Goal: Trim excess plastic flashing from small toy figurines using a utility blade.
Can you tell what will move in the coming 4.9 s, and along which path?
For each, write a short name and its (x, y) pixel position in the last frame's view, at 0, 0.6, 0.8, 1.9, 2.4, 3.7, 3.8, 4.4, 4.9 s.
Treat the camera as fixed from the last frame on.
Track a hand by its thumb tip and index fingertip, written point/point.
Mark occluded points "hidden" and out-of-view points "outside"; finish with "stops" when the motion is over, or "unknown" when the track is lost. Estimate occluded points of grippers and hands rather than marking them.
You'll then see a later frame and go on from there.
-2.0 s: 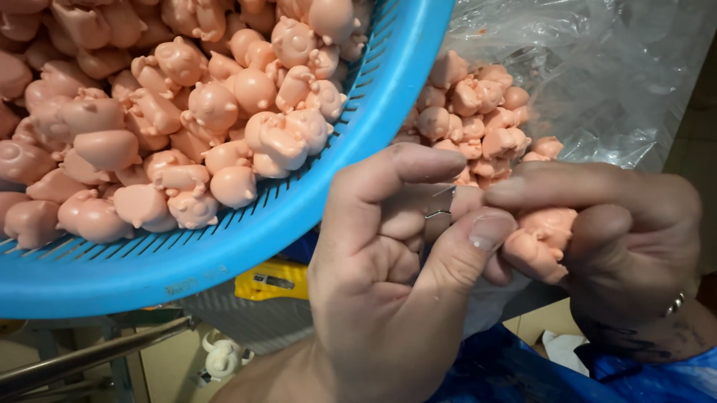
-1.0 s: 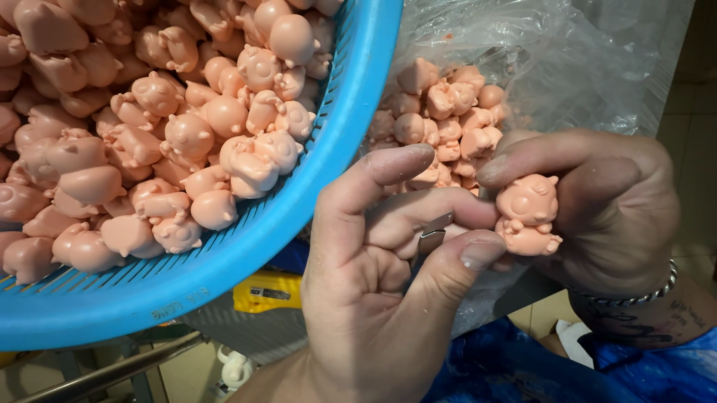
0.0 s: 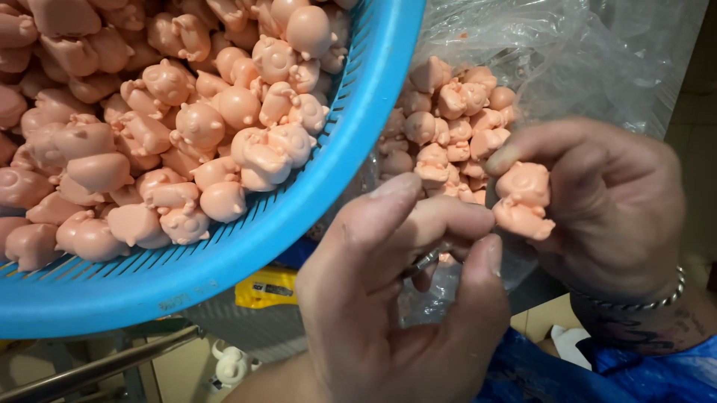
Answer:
slim metal utility knife: (426, 262) (441, 270) (424, 268) hidden hidden hidden hidden hidden (499, 201)
pink toy figurine: (523, 201) (509, 217) (522, 207) (514, 209) (513, 212) (514, 198) (525, 156) (446, 117) (446, 117)
pink toy figurine: hidden hidden hidden hidden hidden hidden hidden (593, 89) (542, 173)
handful of pink toy figurines: hidden hidden hidden hidden hidden hidden hidden (664, 130) (579, 113)
left hand: (487, 248)/(386, 198) (473, 267)/(438, 278) (471, 273)/(423, 277) (453, 241)/(445, 224) (452, 239)/(444, 226) (463, 238)/(455, 220) (457, 233)/(450, 215) (421, 231)/(423, 209) (507, 232)/(516, 163)
right hand: (582, 163)/(504, 166) (561, 210)/(510, 179) (569, 178)/(528, 188) (547, 222)/(521, 188) (541, 224)/(516, 191) (559, 212)/(538, 168) (558, 192)/(592, 107) (683, 58)/(643, 16) (562, 146)/(532, 92)

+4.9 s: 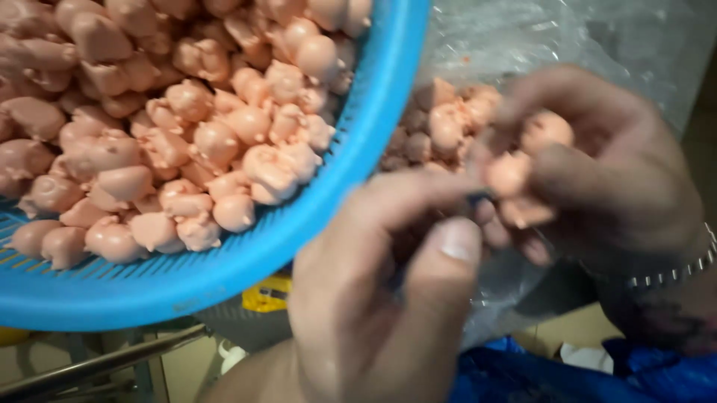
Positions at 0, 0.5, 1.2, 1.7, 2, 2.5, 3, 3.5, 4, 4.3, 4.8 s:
slim metal utility knife: (454, 213) (414, 235) (417, 251) (412, 255) (412, 259) (410, 259) (411, 265) stops
pink toy figurine: (515, 188) (509, 170) (513, 197) (516, 193) (511, 194) (513, 194) (515, 190) (513, 190) (517, 189) stops
left hand: (460, 240)/(468, 181) (464, 234)/(462, 191) (451, 236)/(451, 215) (446, 236)/(450, 224) (450, 233)/(451, 221) (451, 233)/(450, 221) (457, 238)/(456, 221) (453, 236)/(456, 223) (457, 239)/(458, 222) (457, 238)/(460, 224) (465, 243)/(465, 228)
right hand: (531, 164)/(506, 115) (545, 185)/(509, 122) (521, 230)/(537, 165) (513, 222)/(544, 160) (516, 225)/(538, 161) (514, 221)/(537, 160) (513, 208)/(538, 157) (513, 208)/(535, 156) (516, 204)/(538, 154) (514, 203)/(538, 154) (524, 216)/(541, 155)

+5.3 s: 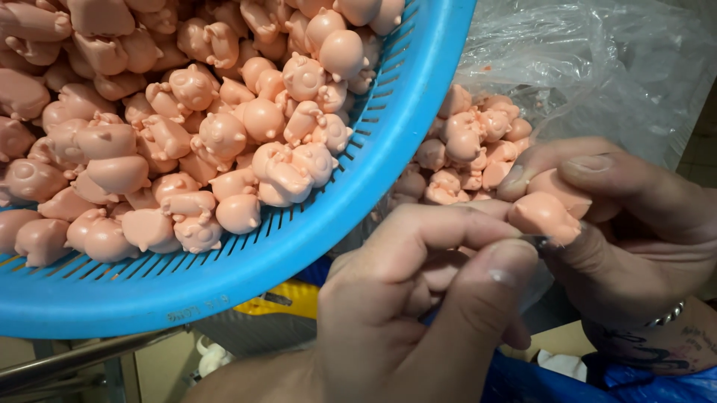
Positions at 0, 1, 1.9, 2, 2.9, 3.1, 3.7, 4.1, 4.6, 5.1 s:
slim metal utility knife: (454, 291) (461, 283) (459, 285) (458, 283) (460, 278) (459, 272) (466, 279) (472, 286) hidden hidden
pink toy figurine: (551, 209) (560, 213) (547, 218) (542, 224) (546, 222) (546, 223) (601, 230) (572, 231) (584, 230) (563, 236)
handful of pink toy figurines: hidden hidden hidden hidden hidden hidden (581, 276) (578, 273) (576, 271) (607, 231)
left hand: (509, 266)/(505, 247) (554, 308)/(494, 215) (525, 278)/(505, 219) (523, 282)/(501, 220) (526, 282)/(510, 215) (512, 280)/(506, 212) (556, 310)/(558, 286) (524, 281)/(534, 248) (538, 263)/(537, 239) (509, 277)/(523, 241)
right hand: (562, 234)/(584, 172) (560, 235)/(595, 172) (529, 241)/(589, 193) (525, 235)/(583, 205) (536, 240)/(580, 194) (529, 238)/(578, 192) (639, 239)/(609, 148) (537, 278)/(543, 215) (590, 266)/(571, 162) (569, 259)/(564, 178)

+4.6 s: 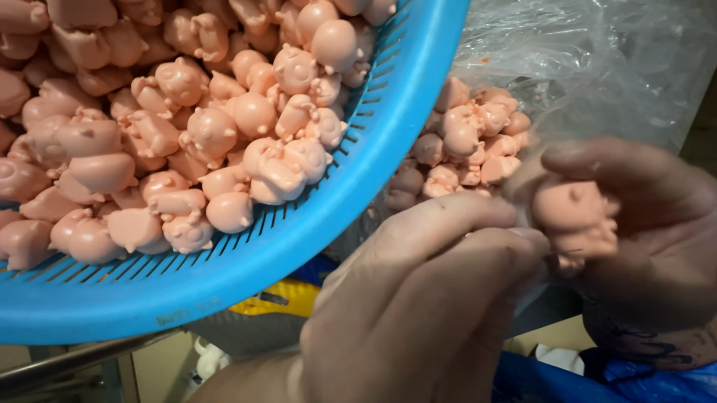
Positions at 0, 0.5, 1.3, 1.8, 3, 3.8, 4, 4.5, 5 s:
slim metal utility knife: hidden hidden (442, 255) (446, 260) (502, 229) (506, 228) hidden hidden hidden
pink toy figurine: (576, 222) (556, 229) (556, 223) (555, 226) (556, 220) (562, 219) stops
handful of pink toy figurines: (569, 263) (599, 223) (600, 223) (599, 226) (599, 221) (605, 220) stops
left hand: (529, 253)/(528, 229) (501, 269)/(514, 232) (477, 266)/(479, 235) (483, 257)/(482, 228) (493, 245)/(489, 223) (495, 258)/(494, 217) (495, 254)/(499, 221) (517, 248)/(516, 228) (510, 261)/(526, 232)
right hand: (582, 258)/(563, 154) (562, 252)/(556, 172) (551, 251)/(561, 163) (546, 259)/(552, 170) (551, 235)/(557, 162) (556, 227)/(560, 163) (556, 237)/(562, 162) (558, 234)/(565, 164) (549, 243)/(574, 156)

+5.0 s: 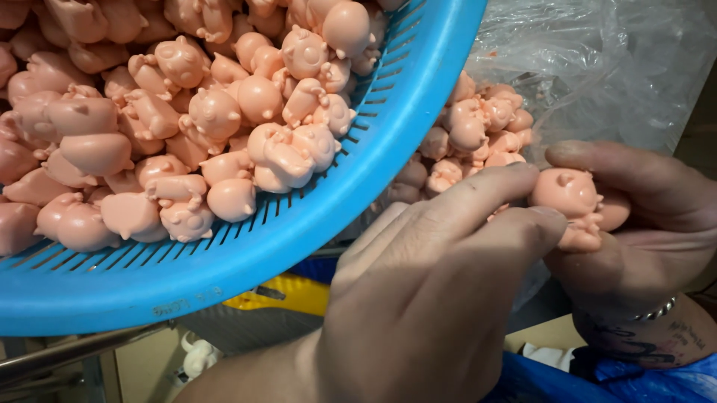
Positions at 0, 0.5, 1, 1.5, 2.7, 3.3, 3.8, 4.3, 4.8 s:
slim metal utility knife: hidden (472, 238) (478, 238) hidden (495, 247) (508, 254) (520, 259) (518, 263) (519, 265)
pink toy figurine: (569, 208) (580, 218) (585, 216) (590, 206) (568, 233) (573, 231) (583, 221) (584, 215) (588, 214)
handful of pink toy figurines: (614, 209) (625, 213) (628, 210) hidden (619, 229) (624, 221) (626, 211) stops
left hand: (538, 246)/(557, 216) (557, 251)/(572, 219) (577, 257)/(583, 234) (539, 270)/(595, 239) (605, 267)/(587, 232) (614, 259)/(602, 243) (595, 286)/(600, 254) (593, 268)/(603, 245) (599, 285)/(604, 260)
right hand: (552, 236)/(579, 149) (555, 255)/(586, 163) (581, 273)/(594, 158) (567, 197)/(581, 146) (564, 288)/(557, 183) (564, 266)/(566, 180) (557, 242)/(570, 159) (566, 253)/(574, 153) (566, 207)/(580, 158)

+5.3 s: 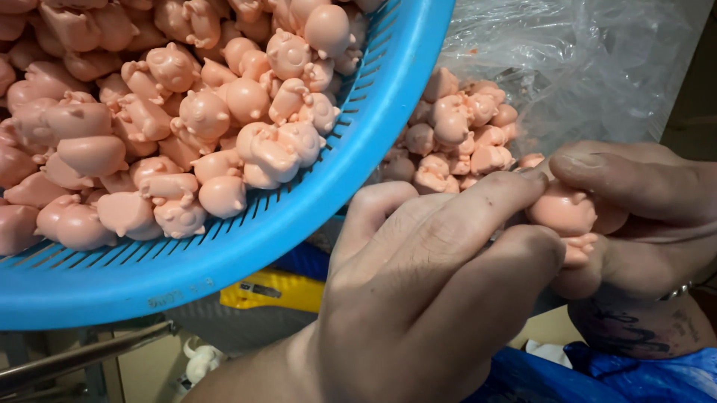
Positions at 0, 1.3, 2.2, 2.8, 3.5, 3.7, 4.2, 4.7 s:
slim metal utility knife: hidden (491, 247) (515, 227) (535, 211) (494, 250) (483, 242) stops
pink toy figurine: (562, 222) (572, 217) (554, 168) (562, 207) (597, 220) (591, 209) (583, 209) (580, 213)
handful of pink toy figurines: (609, 217) (613, 206) (580, 216) (625, 210) (622, 204) stops
left hand: (569, 268)/(559, 228) (566, 279)/(571, 240) (552, 219)/(553, 198) (519, 222)/(510, 202) (606, 260)/(609, 251) (596, 238)/(597, 234) (591, 233)/(598, 232) (599, 233)/(606, 222)
right hand: (562, 264)/(574, 168) (611, 190)/(588, 174) (649, 154)/(570, 133) (551, 253)/(593, 172) (659, 215)/(575, 160) (667, 203)/(552, 151) (662, 212)/(548, 161) (661, 222)/(548, 166)

